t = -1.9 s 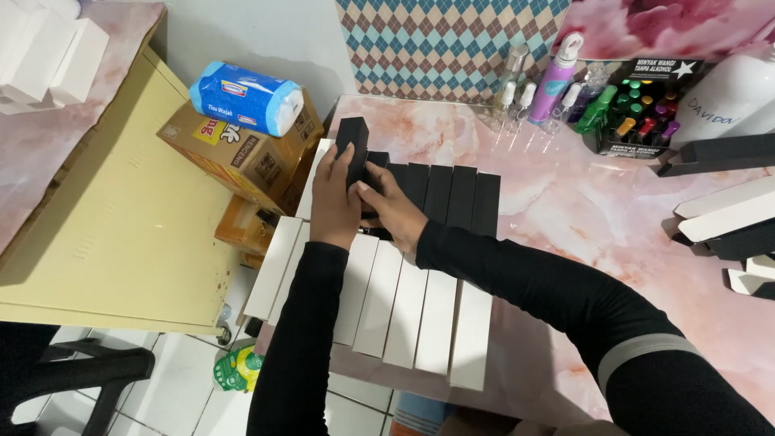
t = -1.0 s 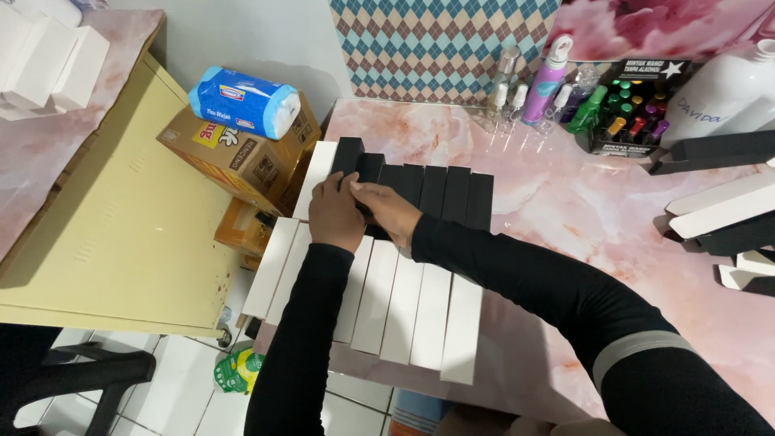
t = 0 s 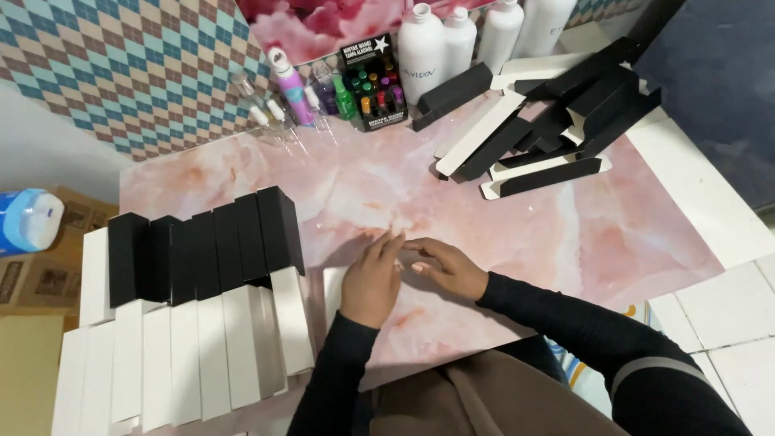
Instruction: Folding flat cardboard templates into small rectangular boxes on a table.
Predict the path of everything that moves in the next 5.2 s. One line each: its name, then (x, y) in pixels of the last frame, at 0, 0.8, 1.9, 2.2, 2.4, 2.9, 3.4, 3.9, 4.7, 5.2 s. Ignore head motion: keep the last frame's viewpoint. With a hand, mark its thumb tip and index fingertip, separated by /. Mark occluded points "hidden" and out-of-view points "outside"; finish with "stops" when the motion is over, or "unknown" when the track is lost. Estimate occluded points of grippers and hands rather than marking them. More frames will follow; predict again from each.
left hand: (395, 269)/(402, 234) (418, 280)/(412, 237) (290, 303)/(285, 270) (286, 298)/(278, 270) (280, 302)/(264, 275) (338, 296)/(343, 255) (454, 269)/(446, 233) (455, 268)/(444, 231) (447, 218)/(449, 191) (441, 167)/(447, 156)
right hand: (411, 263)/(402, 245) (406, 266)/(406, 260) (293, 289)/(276, 272) (289, 305)/(269, 285) (288, 307)/(269, 287) (337, 290)/(313, 275) (440, 254)/(434, 239) (441, 248)/(439, 241) (454, 195)/(454, 193) (462, 155)/(463, 143)

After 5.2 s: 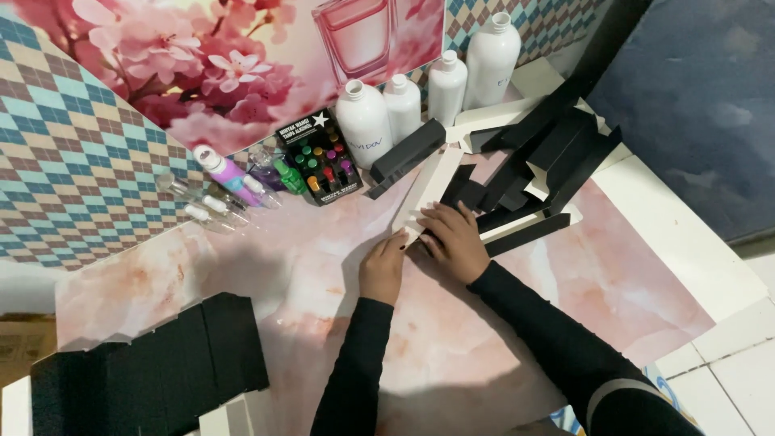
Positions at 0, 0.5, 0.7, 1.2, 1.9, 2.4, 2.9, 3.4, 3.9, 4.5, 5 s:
white flat box template: (429, 194) (438, 243) (438, 260) (396, 335) (436, 247) (432, 207) (430, 223) stops
black flat box template: (451, 200) (451, 200) (451, 200) (451, 200) (451, 200) (451, 200) (459, 251) (411, 379) (376, 359) (369, 363) (362, 337)
left hand: (402, 248)/(407, 235) (397, 308)/(392, 285) (385, 336)/(358, 304) (389, 377)/(349, 337) (437, 287)/(402, 250) (474, 268)/(429, 209) (456, 271)/(409, 211) (403, 382)/(378, 340) (373, 377)/(368, 349) (365, 383)/(362, 354) (383, 400)/(375, 370)
right hand: (421, 238)/(420, 223) (435, 266)/(425, 258) (440, 266)/(449, 238) (390, 334)/(394, 301) (434, 256)/(446, 226) (461, 196)/(470, 182) (468, 235)/(486, 196) (414, 390)/(414, 342) (370, 374)/(368, 347) (382, 432)/(377, 404) (381, 389)/(378, 383)

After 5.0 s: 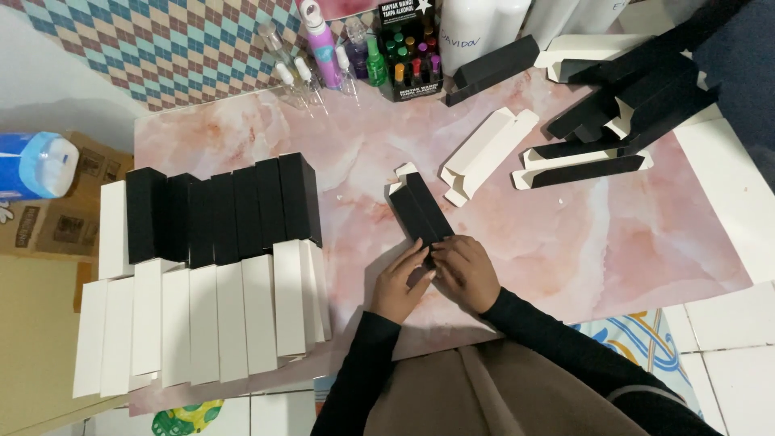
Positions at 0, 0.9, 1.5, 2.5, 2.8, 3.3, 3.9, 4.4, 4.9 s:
black flat box template: (423, 216) (410, 215) (418, 224) (422, 222) (423, 216) (423, 199) (427, 220) (417, 208) (409, 212)
left hand: (432, 271)/(429, 245) (424, 268)/(425, 249) (411, 271)/(420, 249) (431, 263)/(429, 243) (440, 239)/(428, 213) (436, 224)/(432, 192) (462, 271)/(431, 213) (435, 260)/(415, 202) (422, 235)/(378, 197)
right hand: (434, 260)/(432, 254) (435, 260)/(434, 252) (423, 285)/(428, 281) (440, 284)/(443, 284) (443, 266)/(441, 261) (436, 221)/(438, 201) (432, 227)/(437, 210) (429, 253)/(434, 226) (444, 239)/(450, 234)

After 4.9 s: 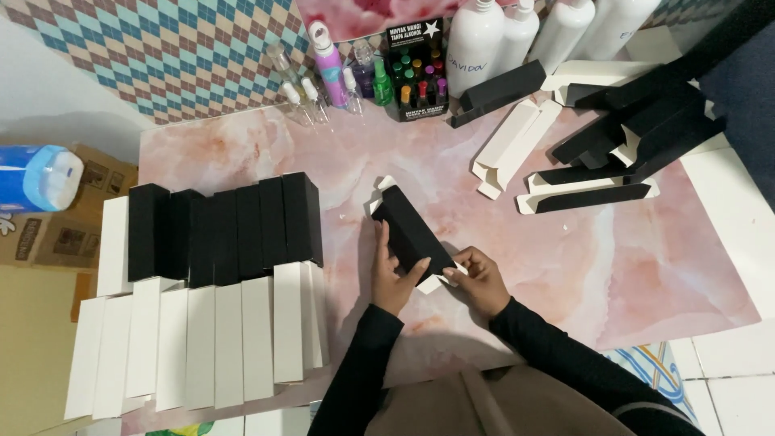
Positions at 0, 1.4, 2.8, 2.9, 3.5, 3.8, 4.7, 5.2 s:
black flat box template: (412, 235) (406, 229) (424, 294) (424, 294) (426, 294) (426, 294) (426, 299) (430, 300)
left hand: (424, 262)/(380, 222) (435, 273)/(427, 252) (425, 265)/(414, 234) (423, 265)/(410, 232) (412, 254)/(410, 260) (408, 253)/(407, 262) (424, 259)/(411, 254) (426, 260)/(411, 251)
right hand: (446, 267)/(452, 262) (444, 275)/(448, 276) (433, 257)/(432, 234) (432, 254)/(434, 243) (430, 246)/(430, 232) (428, 248)/(426, 236) (428, 247)/(428, 248) (427, 248)/(428, 248)

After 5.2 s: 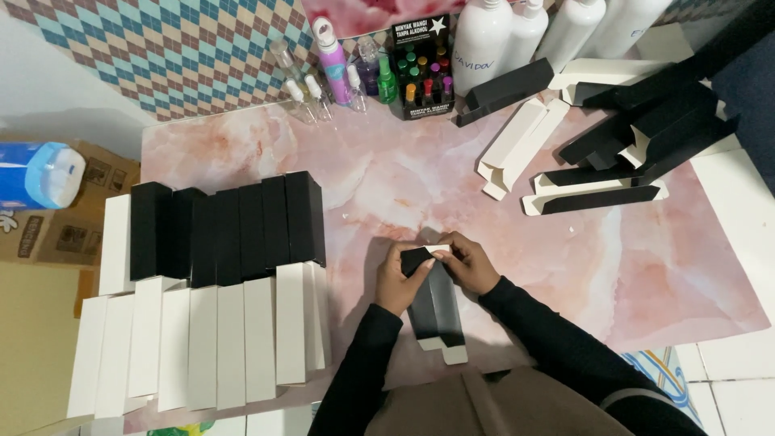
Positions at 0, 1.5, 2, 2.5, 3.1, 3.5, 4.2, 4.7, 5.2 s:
black flat box template: (434, 300) (436, 195) (424, 235) (436, 285) (438, 295) (437, 300) (438, 303) (440, 309) (434, 280)
left hand: (430, 260)/(415, 251) (395, 252)/(379, 224) (426, 262)/(398, 223) (424, 259)/(415, 233) (428, 267)/(424, 253) (429, 263)/(423, 257) (427, 260)/(426, 249) (424, 260)/(418, 252) (386, 247)/(393, 228)
right hand: (432, 248)/(432, 248) (471, 236)/(470, 235) (461, 229)/(455, 212) (437, 243)/(434, 216) (433, 246)/(434, 241) (436, 249)/(431, 238) (428, 252)/(435, 255) (434, 249)/(443, 264) (452, 231)/(448, 242)

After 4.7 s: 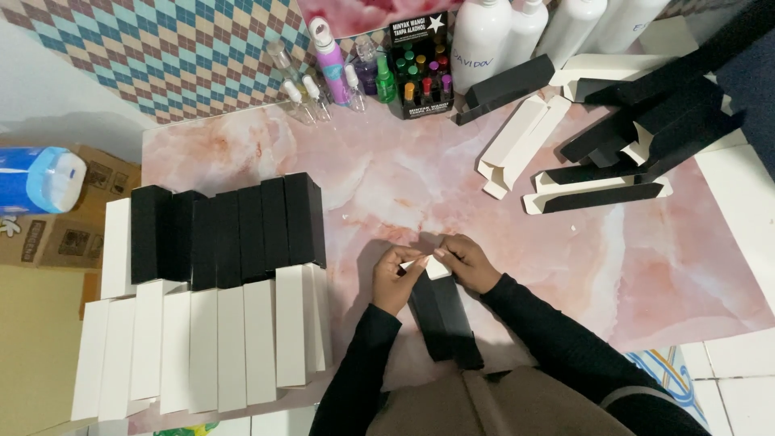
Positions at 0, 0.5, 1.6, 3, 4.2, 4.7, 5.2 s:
black flat box template: (441, 309) (435, 280) (428, 234) (432, 291) stops
left hand: (425, 259)/(418, 252) (386, 248)/(394, 228) (425, 263)/(404, 231) (422, 259)/(418, 253) (426, 255)/(416, 258) (431, 260)/(419, 254) (428, 262)/(418, 259)
right hand: (435, 248)/(444, 264) (453, 230)/(448, 242) (449, 238)/(452, 215) (441, 244)/(439, 242) (431, 248)/(435, 244) stops

